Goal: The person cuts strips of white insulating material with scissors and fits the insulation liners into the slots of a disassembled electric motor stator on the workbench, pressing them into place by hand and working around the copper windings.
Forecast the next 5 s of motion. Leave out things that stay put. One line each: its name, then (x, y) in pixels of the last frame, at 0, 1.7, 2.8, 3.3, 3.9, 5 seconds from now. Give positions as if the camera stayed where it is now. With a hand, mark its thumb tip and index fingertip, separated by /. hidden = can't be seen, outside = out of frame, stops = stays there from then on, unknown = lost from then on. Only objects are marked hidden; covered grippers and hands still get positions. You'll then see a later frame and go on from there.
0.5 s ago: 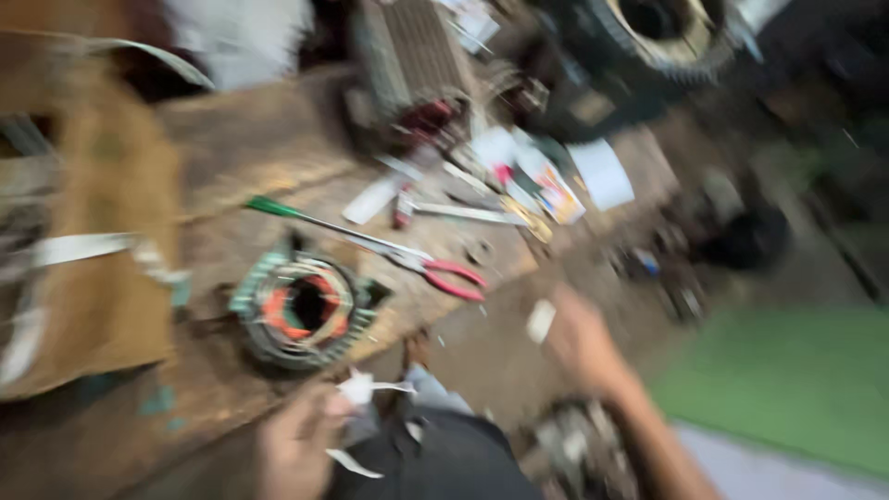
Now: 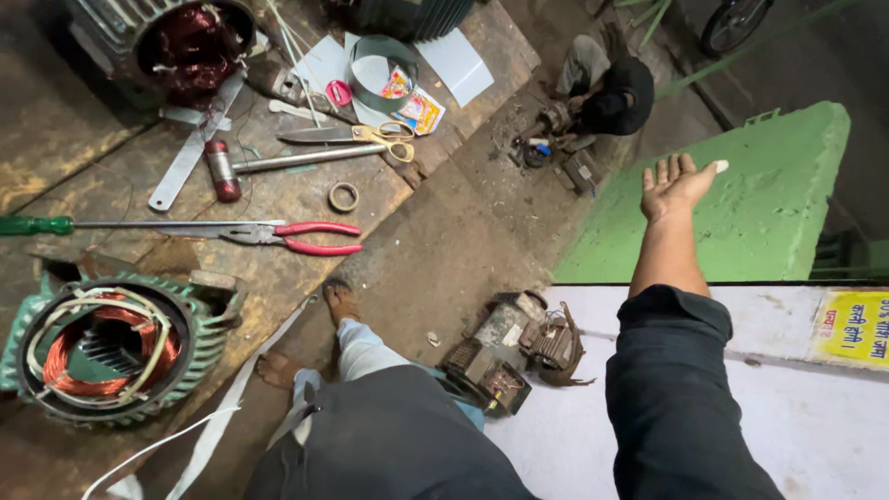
white insulating sleeve and tape strip: (174, 439) hidden (223, 407) (192, 423) (188, 436) (183, 441)
right hand: (743, 144)/(687, 135) (776, 126)/(707, 128) (696, 66)/(688, 48) (428, 338)/(420, 322) (401, 340)/(395, 332) (398, 352)/(389, 339)

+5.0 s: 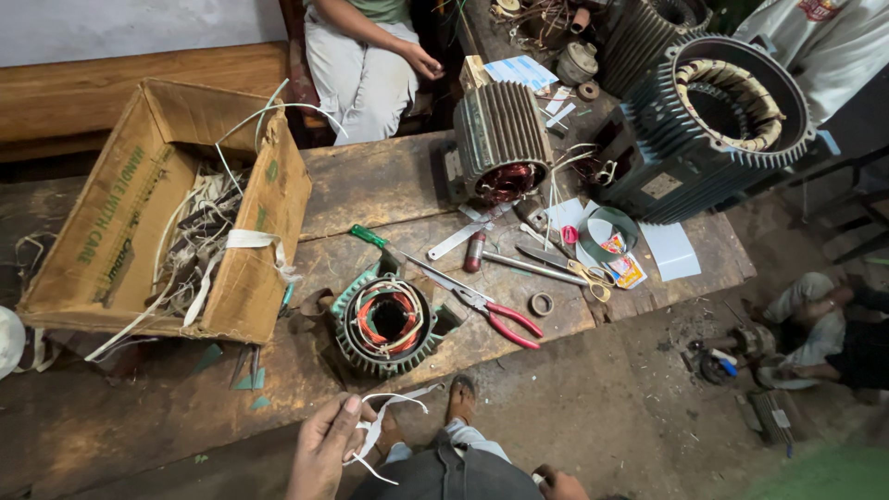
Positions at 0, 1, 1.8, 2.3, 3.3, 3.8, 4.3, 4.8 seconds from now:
white insulating sleeve and tape strip: (375, 419) (383, 419) (455, 371) (529, 375) (525, 367) (466, 373) (427, 362) (414, 385)
left hand: (353, 402)/(370, 417) (346, 403)/(364, 414) (435, 381)/(443, 385) (504, 380)/(493, 367) (472, 397)/(459, 394) (398, 407)/(389, 399) (368, 414)/(355, 412) (359, 416)/(349, 419)
right hand: (524, 473)/(519, 456) outside (592, 270)/(574, 239) (566, 357)/(560, 358) (615, 354)/(616, 343) (579, 370)/(561, 352) (541, 389)/(530, 368) (517, 403)/(540, 341)

